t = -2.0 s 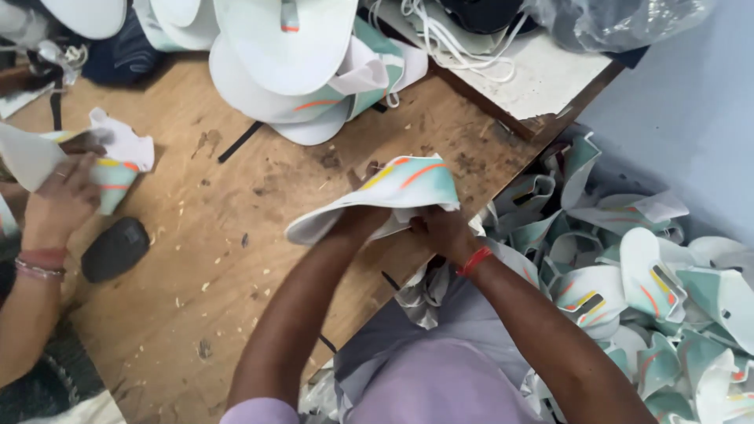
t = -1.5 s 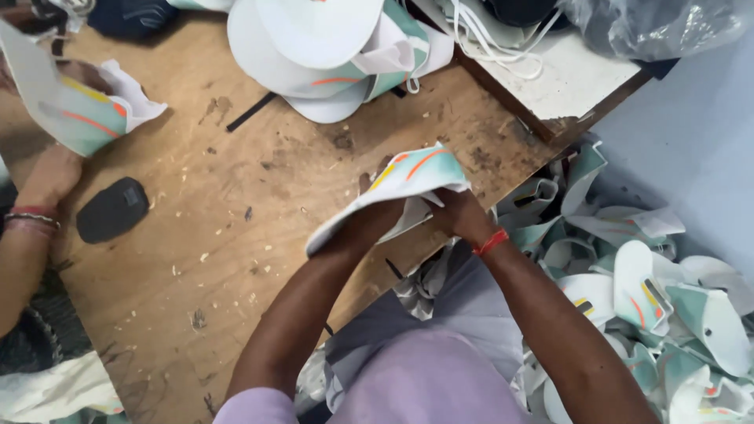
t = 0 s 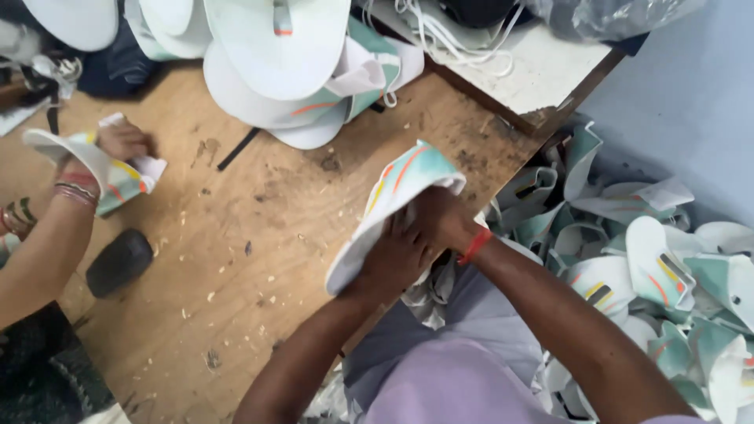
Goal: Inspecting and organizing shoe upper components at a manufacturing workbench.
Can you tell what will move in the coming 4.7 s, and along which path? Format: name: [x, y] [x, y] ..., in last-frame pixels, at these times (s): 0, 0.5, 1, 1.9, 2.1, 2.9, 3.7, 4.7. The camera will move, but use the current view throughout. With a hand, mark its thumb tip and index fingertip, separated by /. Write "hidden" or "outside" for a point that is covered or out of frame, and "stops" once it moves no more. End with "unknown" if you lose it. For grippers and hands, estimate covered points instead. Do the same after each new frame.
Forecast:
white and mint shoe upper: [389, 206] [372, 210] [436, 196] [444, 187] [443, 188] [447, 195] [402, 208] [675, 213]
left hand: [429, 252]/[426, 226] [436, 245]/[435, 212] [414, 210]/[403, 176] [404, 196]/[409, 181] [405, 209]/[410, 187] [436, 261]/[423, 205] [435, 279]/[414, 256] [406, 121]/[390, 107]
right hand: [407, 215]/[402, 193] [410, 200]/[405, 167] [418, 245]/[415, 241] [413, 188]/[414, 171] [419, 183]/[413, 165] [428, 224]/[413, 209] [393, 222]/[385, 212] [424, 240]/[416, 223]

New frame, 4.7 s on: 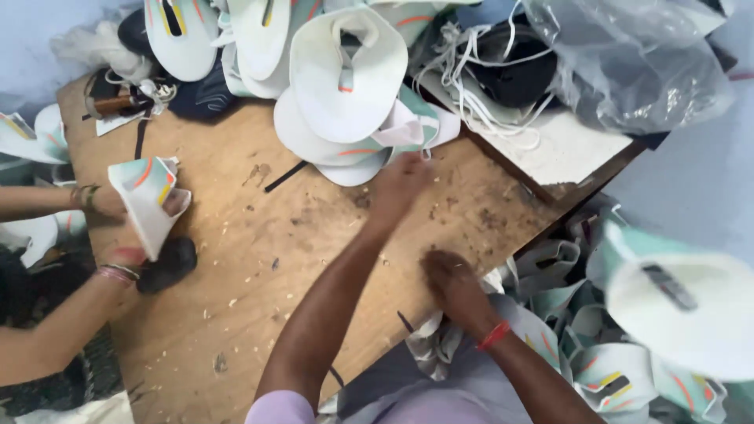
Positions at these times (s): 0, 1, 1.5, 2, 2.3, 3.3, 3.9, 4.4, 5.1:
white and mint shoe upper: [683, 300] [567, 254] stops
white and mint shoe upper: [348, 73] outside outside outside outside hidden hidden hidden hidden
white and mint shoe upper: [412, 16] [412, 16] [408, 34] outside [387, 78] [457, 298] [443, 312] [414, 259] [386, 229]
left hand: [428, 172]/[416, 158] [269, 1]/outside [423, 56]/[409, 44] outside [346, 50]/[359, 45] [338, 203]/[329, 181] [400, 213]/[392, 209] [319, 208]/[321, 217] [403, 236]/[408, 220]
right hand: [428, 284]/[423, 266] [431, 273]/[435, 254] [427, 286]/[434, 266] [428, 288]/[435, 262] [425, 274]/[438, 247] [485, 280]/[478, 248] [470, 281]/[438, 257] [448, 243]/[437, 214] [408, 292]/[425, 285]

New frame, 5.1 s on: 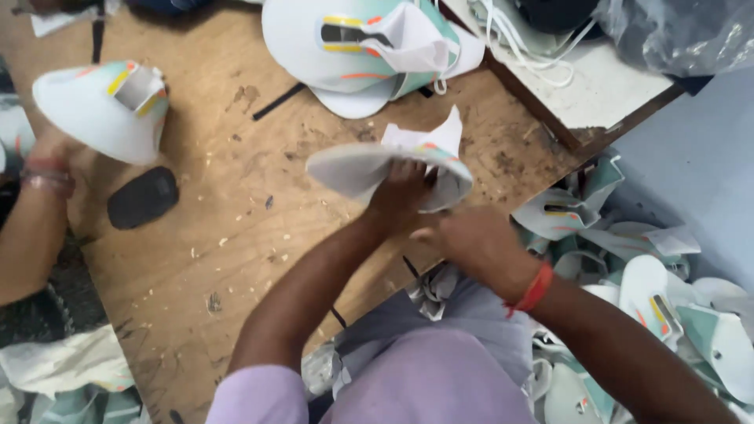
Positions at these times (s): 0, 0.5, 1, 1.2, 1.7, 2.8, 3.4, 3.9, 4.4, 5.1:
white and mint shoe upper: [395, 167] [397, 176] [427, 159] [452, 153] [462, 159] [436, 181] [471, 138] [466, 177] [451, 183] [414, 159]
left hand: [418, 176]/[426, 158] [423, 179]/[427, 164] [417, 198]/[419, 172] [422, 188]/[422, 171] [430, 185]/[432, 166] [451, 215]/[447, 172] [449, 212]/[443, 178] [464, 221]/[451, 177] [451, 226]/[447, 197] [406, 192]/[418, 172]
right hand: [432, 233]/[448, 227] [419, 253]/[414, 207] [430, 175]/[433, 161] [448, 163]/[450, 150] [454, 183]/[458, 176] [420, 185]/[421, 175] [433, 174]/[437, 162] [447, 190]/[449, 179] [445, 194]/[438, 181] [450, 220]/[434, 192]

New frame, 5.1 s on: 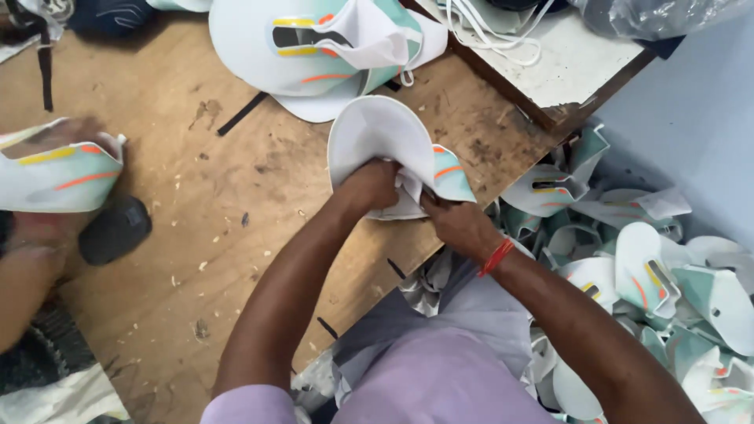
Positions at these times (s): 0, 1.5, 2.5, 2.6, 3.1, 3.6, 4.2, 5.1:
white and mint shoe upper: [395, 155] [434, 207] [426, 177] [379, 182] [375, 187] [383, 185] [383, 195] [381, 203]
left hand: [390, 190]/[400, 168] [426, 196]/[426, 169] [415, 182]/[405, 154] [407, 180]/[410, 159] [403, 193]/[396, 161] [414, 183]/[411, 164] [391, 219]/[396, 187] [433, 246]/[432, 211]
right hand: [437, 214]/[419, 187] [432, 196]/[422, 164] [409, 211]/[407, 184] [407, 208]/[405, 183] [410, 199]/[401, 175] [423, 184]/[417, 169] [410, 241]/[412, 198] [434, 195]/[430, 165]

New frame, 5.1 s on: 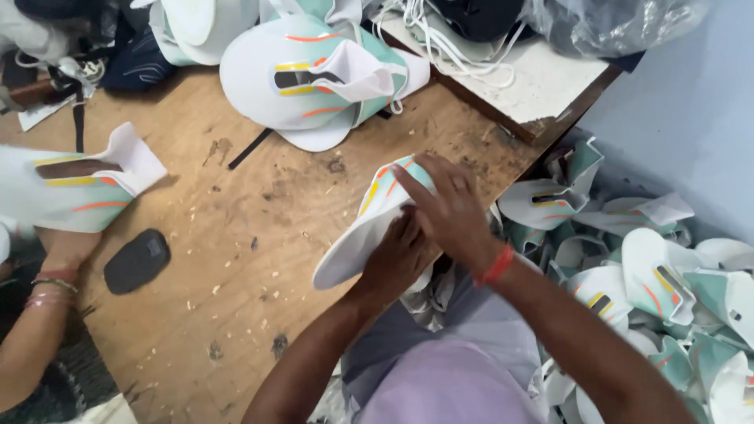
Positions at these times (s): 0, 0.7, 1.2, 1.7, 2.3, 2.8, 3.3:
white and mint shoe upper: [375, 218] [449, 196] [451, 197] [449, 197] [455, 206] [454, 207] [423, 209]
left hand: [430, 257]/[425, 224] [406, 212]/[412, 182] [404, 203]/[409, 189] [403, 210]/[410, 193] [430, 257]/[415, 206] [430, 285]/[423, 242] [373, 229]/[375, 194]
right hand: [419, 205]/[411, 178] [439, 205]/[423, 191] [409, 214]/[418, 195] [421, 192]/[418, 180] [431, 237]/[421, 217] [420, 212]/[412, 195] [394, 255]/[382, 232]

